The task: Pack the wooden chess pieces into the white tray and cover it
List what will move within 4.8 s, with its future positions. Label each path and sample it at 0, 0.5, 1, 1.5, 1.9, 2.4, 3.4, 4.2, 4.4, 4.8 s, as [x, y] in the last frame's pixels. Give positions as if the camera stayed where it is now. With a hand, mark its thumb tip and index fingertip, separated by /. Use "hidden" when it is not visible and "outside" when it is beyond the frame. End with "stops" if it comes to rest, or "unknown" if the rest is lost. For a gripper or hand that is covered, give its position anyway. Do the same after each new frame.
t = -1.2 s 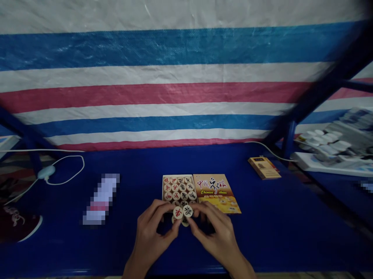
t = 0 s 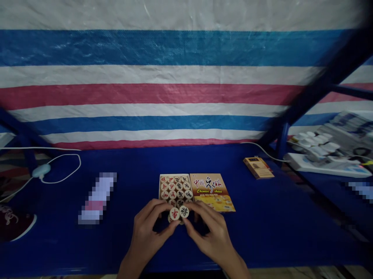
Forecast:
round wooden piece, red character: [174, 214] [174, 197] [170, 177] stops
round wooden piece, black character: [184, 212] [184, 197] [178, 177] stops
round wooden piece, red character: [171, 220] [171, 220] [171, 220] [171, 220] [171, 220] [173, 226] [172, 230] [163, 178] stops
round wooden piece, black character: [181, 221] [181, 221] [181, 221] [181, 221] [181, 221] [182, 227] [182, 227] [185, 178] stops
left hand: [174, 219]/[174, 210] [174, 202]/[174, 191] [168, 180]/[170, 172] [164, 176]/[167, 176] [162, 220]/[165, 214] [171, 232]/[171, 224] [171, 237]/[173, 228] [162, 180]/[163, 174] [160, 178]/[162, 175] [155, 176]/[159, 173]
right hand: [188, 220]/[184, 207] [188, 204]/[184, 191] [182, 179]/[178, 171] [187, 175]/[180, 173] [192, 228]/[186, 217] [188, 234]/[184, 226] [187, 234]/[183, 224] [187, 180]/[186, 174] [190, 177]/[188, 176] [194, 177]/[188, 173]

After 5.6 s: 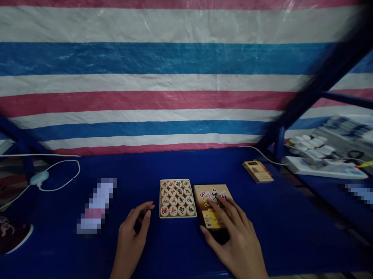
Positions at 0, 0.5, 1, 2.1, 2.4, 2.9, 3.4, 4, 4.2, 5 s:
yellow Chinese chess box lid: [215, 205] [176, 195] [176, 197] [179, 208] [179, 208] [179, 208] [182, 206] [218, 209] [216, 208] [210, 205]
left hand: [150, 212]/[151, 203] [149, 213]/[150, 199] [161, 210]/[162, 193] [171, 233]/[155, 197] [169, 230]/[161, 200] [167, 229]/[161, 201] [167, 227]/[160, 199] [166, 229]/[160, 201] [168, 228]/[163, 201] [167, 225]/[160, 198]
right hand: [206, 225]/[212, 200] [170, 218]/[177, 192] [191, 214]/[185, 195] [191, 232]/[199, 199] [191, 233]/[195, 200] [191, 234]/[197, 200] [194, 234]/[200, 200] [240, 219]/[244, 202] [220, 222]/[222, 200] [212, 219]/[215, 198]

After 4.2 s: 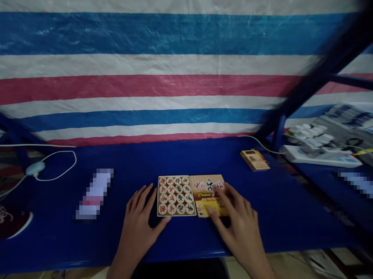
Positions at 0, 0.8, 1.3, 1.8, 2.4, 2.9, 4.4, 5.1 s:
round wooden piece, red character: [163, 208] [163, 208] [163, 208] [158, 205] [172, 221] stops
round wooden piece, black character: [189, 208] [189, 208] [189, 208] [185, 205] [181, 221] [181, 217] stops
round wooden piece, red character: [171, 208] [171, 208] [171, 208] [171, 208] [171, 208] [171, 208] [162, 220] [163, 219]
round wooden piece, black character: [181, 208] [181, 208] [181, 208] [181, 208] [181, 208] [181, 208] [193, 217] [189, 216]
left hand: [164, 213]/[159, 188] [163, 211]/[157, 186] [157, 209]/[156, 199] [158, 208]/[158, 200] [168, 229]/[174, 215] [153, 205]/[150, 190] [159, 227]/[161, 211] [154, 210]/[155, 197]
right hand: [214, 207]/[218, 187] [207, 205]/[211, 185] [189, 209]/[190, 199] [187, 207]/[189, 201] [189, 229]/[181, 216] [197, 213]/[195, 197] [198, 224]/[195, 212] [196, 211]/[193, 202]

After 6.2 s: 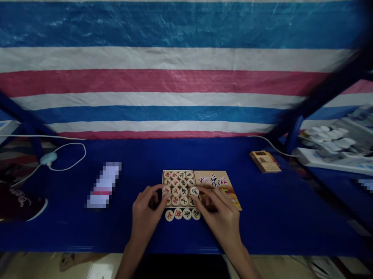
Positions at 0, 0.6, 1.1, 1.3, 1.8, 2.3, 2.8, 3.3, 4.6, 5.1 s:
round wooden piece, red character: [166, 191] [158, 214] stops
round wooden piece, black character: [194, 192] [206, 216] stops
round wooden piece, red character: [175, 191] [175, 191] [175, 191] [175, 191] [175, 190] [176, 231] [179, 227] stops
round wooden piece, black character: [184, 191] [184, 191] [184, 191] [184, 191] [183, 192] [190, 229] stops
round wooden piece, red character: [167, 182] [167, 182] [167, 182] [167, 182] [167, 182] [167, 182] [167, 182] [168, 183] [169, 228] [169, 228]
round wooden piece, black character: [191, 182] [191, 182] [191, 182] [191, 182] [191, 182] [191, 182] [191, 182] [191, 183] [198, 227] [198, 227]
left hand: [167, 195]/[165, 188] [155, 221]/[156, 206] [161, 219]/[159, 200] [158, 211]/[157, 195] [175, 195]/[173, 188] [172, 236]/[177, 223] [167, 211]/[171, 201] [169, 186]/[165, 179] [165, 234]/[171, 223] [170, 198]/[170, 190]
right hand: [197, 196]/[198, 188] [211, 225]/[209, 213] [213, 228]/[209, 217] [212, 222]/[206, 216] [187, 195]/[187, 190] [196, 240]/[193, 223] [201, 224]/[196, 215] [191, 188]/[192, 178] [202, 238]/[197, 227] [192, 194]/[191, 187]

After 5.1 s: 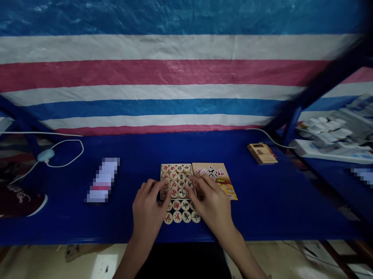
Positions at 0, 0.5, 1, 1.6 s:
round wooden piece, red character: [173, 176] [174, 177] [155, 224] [159, 218]
round wooden piece, black character: [181, 176] [182, 179] [208, 224] [206, 217]
left hand: [168, 190]/[169, 183] [172, 180]/[172, 177] [150, 231]/[153, 220] [153, 223]/[152, 212]
right hand: [190, 186]/[189, 179] [183, 182]/[183, 176] [213, 231]/[210, 220] [220, 224]/[223, 227]

